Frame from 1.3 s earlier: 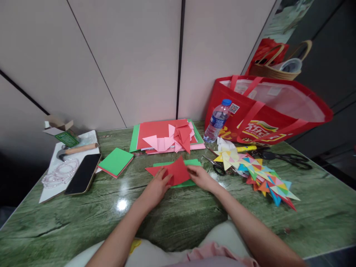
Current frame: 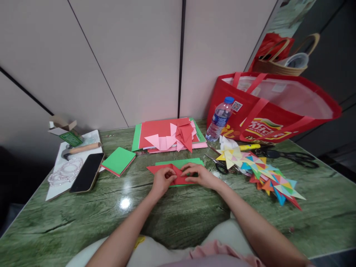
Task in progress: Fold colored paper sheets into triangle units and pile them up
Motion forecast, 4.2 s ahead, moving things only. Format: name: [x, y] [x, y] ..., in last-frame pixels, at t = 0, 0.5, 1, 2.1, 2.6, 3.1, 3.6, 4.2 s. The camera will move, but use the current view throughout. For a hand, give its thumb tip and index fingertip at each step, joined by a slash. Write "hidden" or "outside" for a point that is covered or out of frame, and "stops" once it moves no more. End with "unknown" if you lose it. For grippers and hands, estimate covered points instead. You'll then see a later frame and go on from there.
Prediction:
left hand: [177, 177]/[176, 177] [177, 179]/[177, 177] [177, 177]/[179, 176] [177, 178]/[179, 176] [177, 176]/[176, 173] [177, 174]/[171, 170] [173, 169]/[169, 169] [174, 172]/[168, 164]
right hand: [183, 181]/[180, 177] [185, 180]/[179, 171] [186, 179]/[179, 172] [186, 179]/[179, 171] [186, 179]/[179, 170] [186, 180]/[180, 169] [192, 165]/[187, 159] [185, 176]/[182, 160]

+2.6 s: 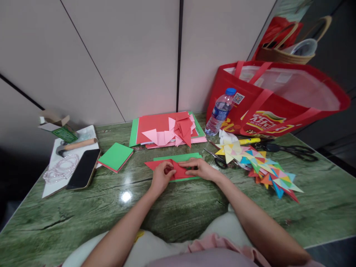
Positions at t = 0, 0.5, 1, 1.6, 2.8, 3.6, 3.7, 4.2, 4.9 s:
red paper sheet: [176, 170] [176, 169] [176, 167] [174, 169] [181, 156] [174, 167] [173, 171] [179, 172] [179, 173]
red paper sheet: hidden hidden hidden hidden [171, 170] [170, 157] stops
left hand: [175, 171]/[174, 169] [176, 170]/[169, 166] [171, 164]/[167, 165] [172, 168]/[166, 159] [164, 172]/[156, 149] [154, 159]/[150, 153] [155, 163]/[153, 157] [173, 174]/[174, 172] [177, 175]/[178, 165]
right hand: [185, 174]/[178, 165] [184, 176]/[178, 165] [190, 160]/[186, 154] [183, 172]/[180, 156] [198, 154]/[195, 153] [189, 167]/[185, 159] [188, 171]/[183, 165] [183, 187]/[176, 173] [185, 175]/[179, 169]

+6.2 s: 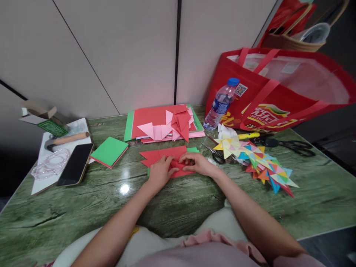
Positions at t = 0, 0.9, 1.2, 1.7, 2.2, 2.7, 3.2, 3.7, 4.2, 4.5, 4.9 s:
right hand: [182, 170]/[179, 165] [181, 170]/[179, 165] [181, 171]/[179, 165] [181, 171]/[179, 165] [182, 171]/[179, 166] [186, 171]/[185, 167] [189, 172]/[189, 170] stops

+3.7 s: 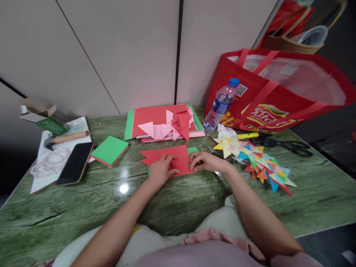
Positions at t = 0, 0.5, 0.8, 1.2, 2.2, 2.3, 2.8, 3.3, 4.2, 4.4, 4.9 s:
red paper sheet: [177, 167] [177, 167] [177, 167] [177, 167] [175, 166] [175, 166] [174, 167] [174, 167] [173, 166] [167, 157] [169, 116]
red paper sheet: [167, 151] [167, 151] [167, 151] [167, 151] [167, 151] [167, 151] [167, 151] [167, 151] [167, 151] [167, 151] [170, 158]
left hand: [179, 171]/[174, 159] [178, 170]/[175, 159] [179, 171]/[174, 159] [179, 172]/[174, 159] [178, 172]/[172, 167] [176, 172]/[172, 166] [176, 172]/[172, 162] [177, 171]/[170, 164] [176, 172]/[170, 160] [170, 162]/[168, 156] [160, 158]/[160, 149]
right hand: [191, 172]/[190, 172] [191, 171]/[190, 172] [191, 172]/[190, 172] [191, 171]/[190, 172] [181, 165]/[178, 170] [179, 163]/[176, 168] [169, 155]/[168, 160] [183, 164]/[182, 169] [191, 173]/[190, 169] [186, 163]/[185, 161] [191, 140]/[194, 128]

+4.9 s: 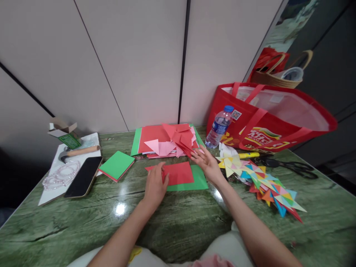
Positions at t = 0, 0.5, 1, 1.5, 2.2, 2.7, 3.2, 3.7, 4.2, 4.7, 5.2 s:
red paper sheet: [175, 134] [179, 143] stops
red paper sheet: [175, 174] [176, 175] [183, 178] [180, 179] stops
left hand: [166, 174]/[166, 165] [171, 185]/[169, 166] [167, 178]/[168, 180] [170, 184]/[171, 180] [171, 186]/[176, 180] [167, 185]/[176, 180] [178, 182]/[176, 180] [177, 180]/[179, 173] stops
right hand: [195, 158]/[197, 146] [192, 175]/[191, 168] [206, 176]/[199, 173] [196, 175]/[189, 170] [189, 186]/[183, 179] [191, 187]/[183, 180] [189, 189]/[182, 182] [187, 183]/[182, 180] [187, 181]/[181, 177] stops

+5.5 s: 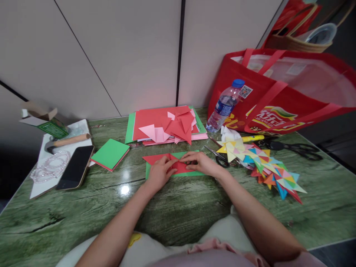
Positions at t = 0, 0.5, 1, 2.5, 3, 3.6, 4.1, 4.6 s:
left hand: [175, 169]/[177, 161] [176, 170]/[177, 161] [176, 170]/[177, 160] [176, 170]/[177, 161] [176, 170]/[177, 160] [175, 171]/[180, 168] stops
right hand: [186, 168]/[178, 163] [187, 169]/[183, 164] [191, 169]/[190, 167] [192, 170]/[190, 167] [192, 170]/[190, 168] [194, 170]/[189, 171] [187, 165]/[185, 170] [176, 159]/[173, 162]

